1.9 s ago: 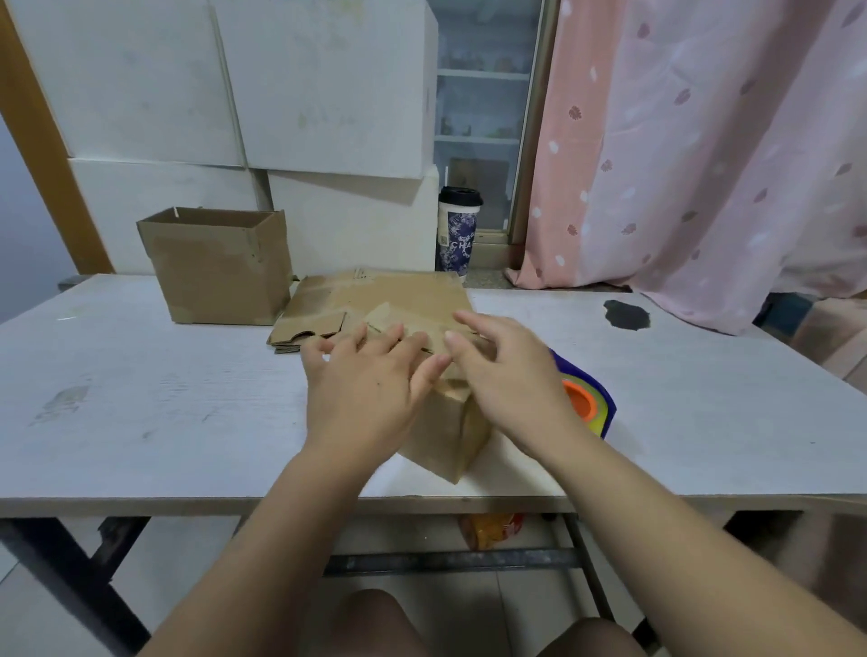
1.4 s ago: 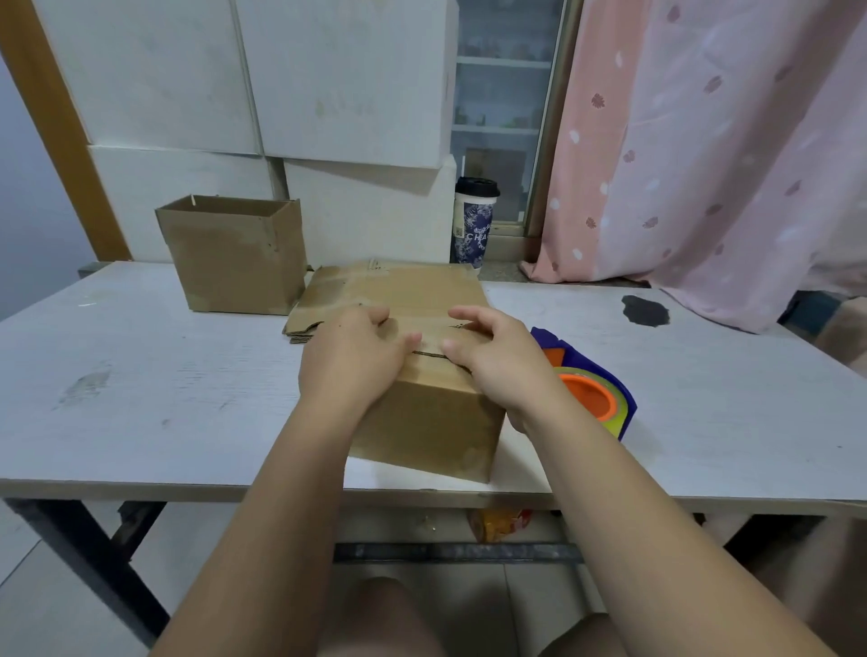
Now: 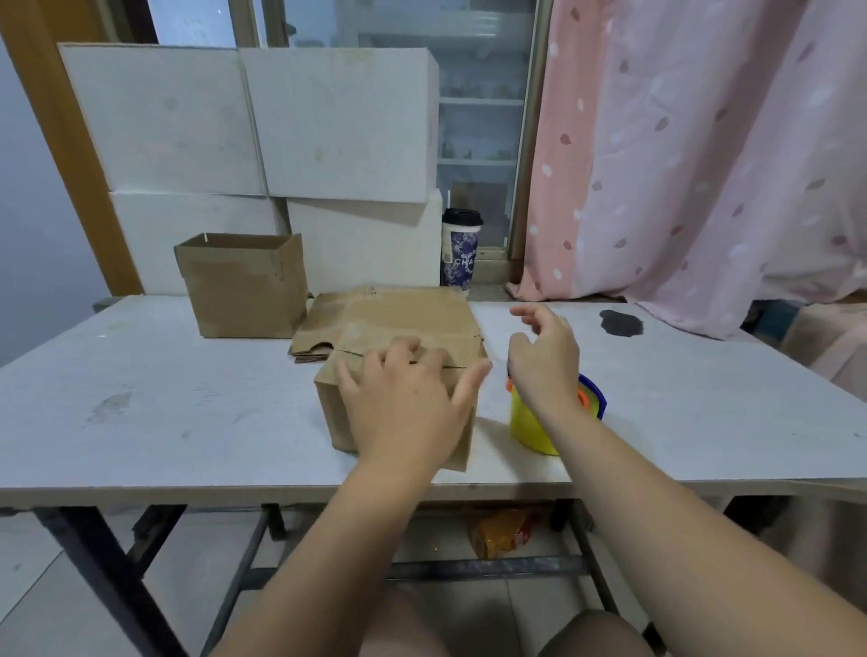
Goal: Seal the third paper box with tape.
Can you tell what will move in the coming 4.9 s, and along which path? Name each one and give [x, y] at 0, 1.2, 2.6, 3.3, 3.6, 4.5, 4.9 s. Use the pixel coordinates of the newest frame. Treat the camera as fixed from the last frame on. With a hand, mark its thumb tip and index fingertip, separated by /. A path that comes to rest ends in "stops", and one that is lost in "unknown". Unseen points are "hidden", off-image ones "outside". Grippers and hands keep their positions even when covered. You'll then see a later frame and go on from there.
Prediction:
small closed cardboard box: [400, 396] [467, 361] [464, 373] stops
blue and orange tape dispenser with yellow roll: [553, 409] [543, 299] [475, 289] [475, 285] [475, 277] [486, 283] [493, 286]
left hand: [479, 353]/[447, 351] [439, 361]/[462, 350] [429, 293]/[431, 291] [395, 328]/[418, 335] [409, 317]/[429, 319] [427, 350]/[431, 337] [415, 340]/[422, 335]
right hand: [524, 336]/[510, 306] [544, 302]/[544, 297] [483, 273]/[488, 249] [499, 280]/[506, 253] [492, 278]/[510, 265] [504, 289]/[500, 261] [509, 289]/[512, 265]

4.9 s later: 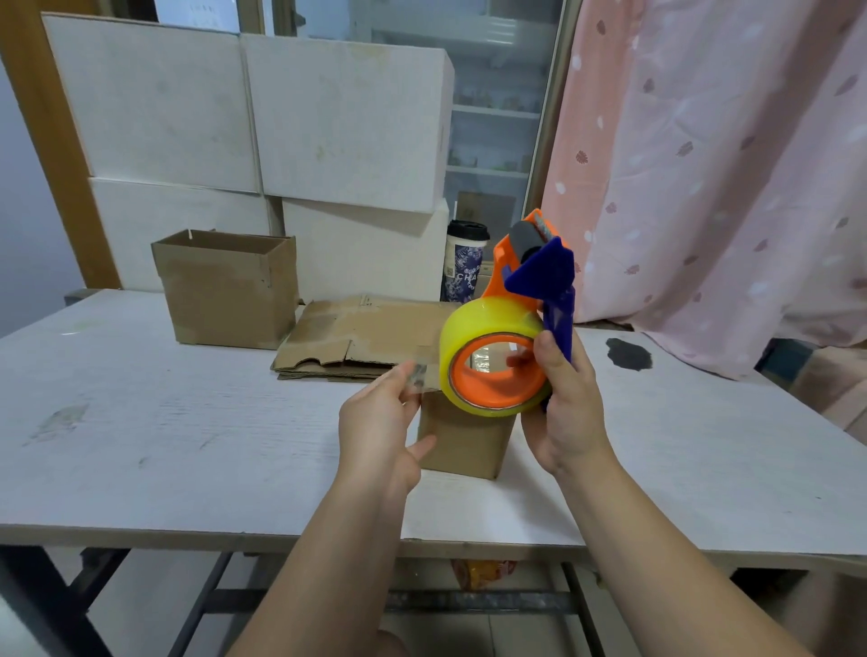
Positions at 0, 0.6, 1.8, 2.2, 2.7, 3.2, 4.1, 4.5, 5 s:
small closed cardboard box: [466, 415] [466, 415] [463, 421] [464, 418] [456, 401] [470, 401] [476, 399] [480, 399] [485, 393]
blue and orange tape dispenser with yellow roll: [508, 322] [505, 326] [500, 323] [484, 318] [517, 323] [550, 336] [582, 387] [573, 403] [561, 412]
left hand: [411, 371]/[421, 366] [420, 386]/[428, 394] [448, 402]/[425, 352] [432, 404]/[431, 373] [416, 408]/[422, 379] [428, 408]/[432, 380] [418, 411]/[436, 380] [430, 406]/[436, 378] [506, 430]/[470, 382]
right hand: [525, 327]/[527, 295] [529, 336]/[525, 298] [521, 330]/[522, 298] [496, 323]/[501, 287] [532, 319]/[518, 271] [575, 340]/[558, 285] [603, 396]/[587, 334] [588, 421]/[573, 365] [571, 421]/[569, 382]

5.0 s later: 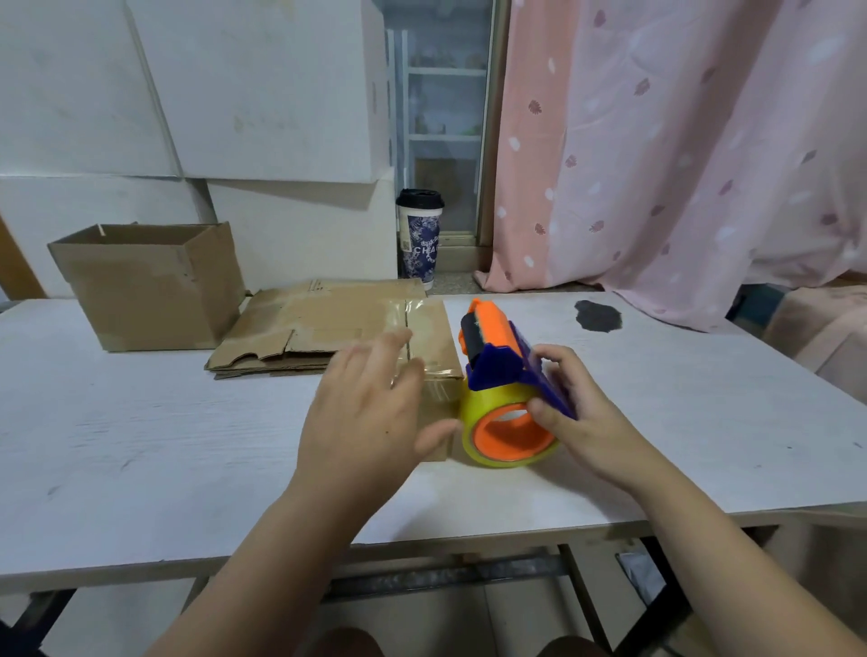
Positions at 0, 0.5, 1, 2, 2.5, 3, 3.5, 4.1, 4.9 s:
small closed cardboard box: [423, 379] [403, 378] [407, 379] [408, 382] [401, 375] stops
blue and orange tape dispenser with yellow roll: [509, 390] [492, 398] [513, 388] [560, 421] [564, 417] [563, 434] [585, 493] [603, 483] [586, 454]
left hand: [451, 417]/[410, 367] [440, 412]/[432, 384] [437, 385]/[429, 374] [431, 387]/[421, 372] [479, 422]/[463, 361] [477, 461]/[466, 418] [492, 458]/[468, 436] [499, 440]/[465, 438] [483, 434]/[428, 460]
right hand: [518, 400]/[519, 356] [496, 396]/[495, 342] [546, 369]/[517, 308] [537, 422]/[528, 344] [495, 411]/[479, 339] [484, 409]/[485, 395] [520, 419]/[552, 470] [544, 407]/[542, 458] [541, 388]/[548, 430]

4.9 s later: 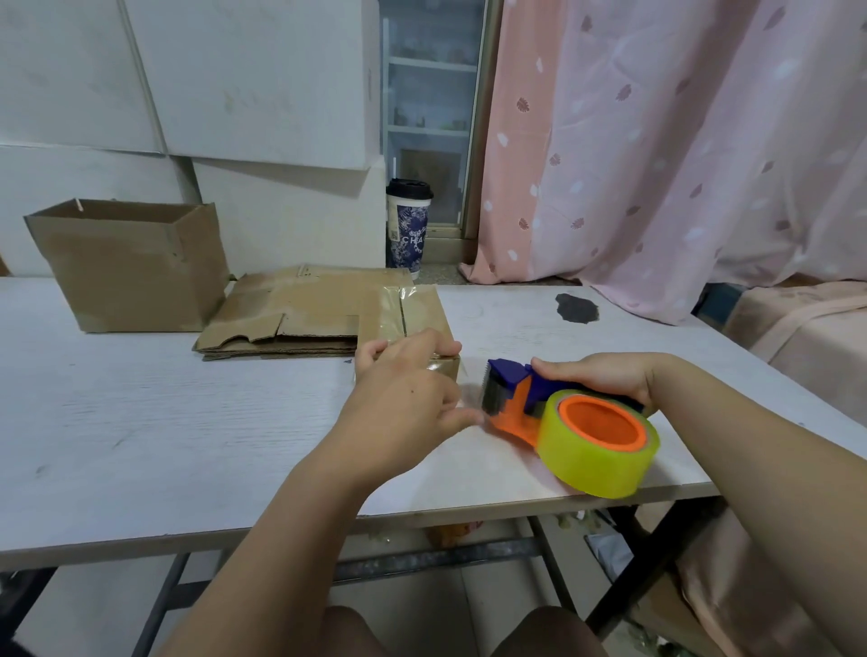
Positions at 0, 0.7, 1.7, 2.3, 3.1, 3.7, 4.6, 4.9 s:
small closed cardboard box: [408, 352] [406, 352] [416, 365] [397, 372] [394, 376] [392, 375] stops
blue and orange tape dispenser with yellow roll: [574, 428] [549, 414] stops
left hand: [482, 410]/[433, 433] [447, 404]/[475, 380] [403, 378]/[402, 375] [330, 365]/[355, 341] [357, 389]/[352, 371] [367, 390]/[352, 365] [382, 382]/[385, 354] [378, 376]/[395, 343]
right hand: [532, 370]/[535, 412] [512, 357]/[546, 397] [473, 362]/[436, 344] [456, 372]/[434, 343] [443, 384]/[428, 348] [429, 385]/[427, 349] [404, 371]/[390, 331] [404, 379]/[391, 330]

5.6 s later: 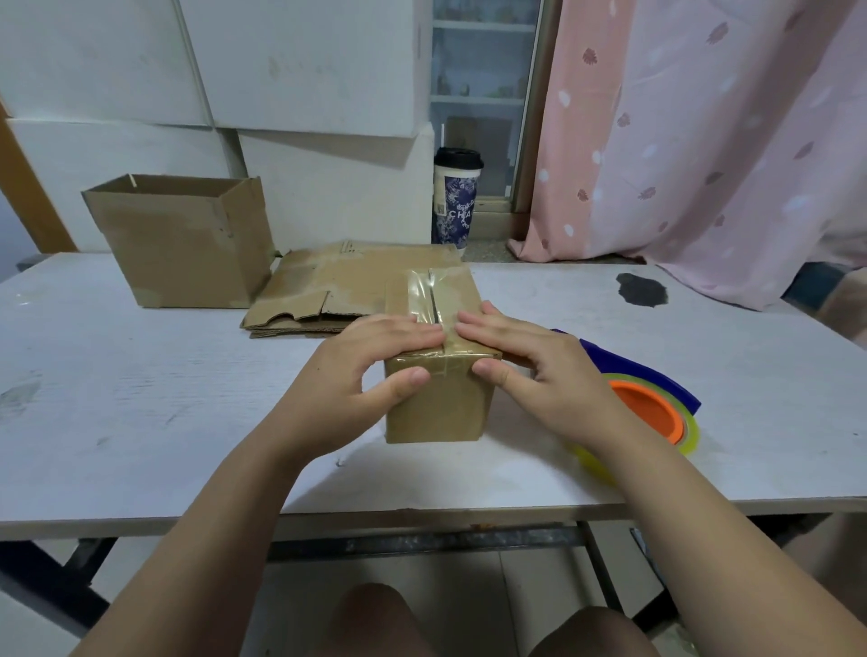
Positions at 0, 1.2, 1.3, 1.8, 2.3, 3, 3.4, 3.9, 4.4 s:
small closed cardboard box: [439, 358] [417, 403] [411, 414] [380, 421] [383, 415] [433, 412] [462, 394] [480, 367] [472, 378]
blue and orange tape dispenser with yellow roll: [637, 404] [637, 404] [637, 404] [637, 404] [617, 415] [605, 425] [625, 389] [629, 324] [574, 215]
left hand: [431, 364]/[451, 329] [480, 394]/[469, 350] [437, 360]/[446, 328] [410, 435]/[393, 363] [392, 383]/[391, 330] [405, 431]/[413, 354] [445, 395]/[477, 344] [477, 362]/[493, 322] [448, 291]/[482, 318]
right hand: [471, 363]/[456, 314] [469, 379]/[440, 349] [464, 393]/[441, 357] [514, 345]/[491, 335] [619, 388]/[595, 343] [605, 406]/[626, 420] [623, 394]/[588, 400] [676, 268]/[596, 296] [592, 172]/[576, 201]

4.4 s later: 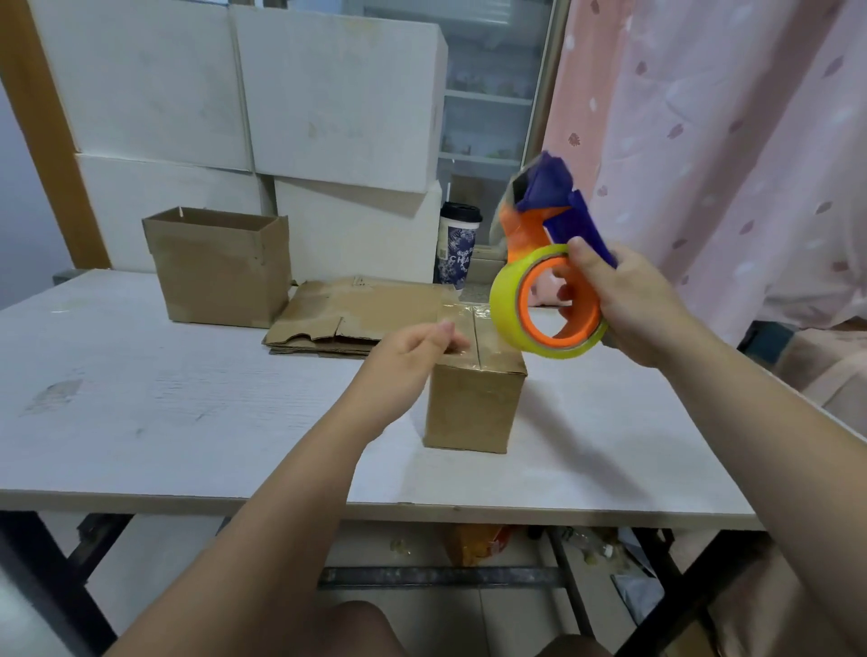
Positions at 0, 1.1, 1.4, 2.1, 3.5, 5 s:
small closed cardboard box: [475, 379] [475, 379] [475, 379] [475, 379] [475, 379] [464, 394]
blue and orange tape dispenser with yellow roll: [549, 265] [513, 299] [513, 299] [493, 300] [456, 294] [462, 296]
left hand: [452, 318]/[478, 341] [427, 344]/[441, 341] [426, 317]/[437, 338] [424, 331]/[397, 310] [419, 349]/[384, 327] [445, 383]/[442, 331]
right hand: [566, 235]/[554, 256] [531, 279]/[534, 230] [534, 293]/[534, 238] [509, 306]/[519, 234] [480, 319]/[484, 262] [475, 316]/[482, 262]

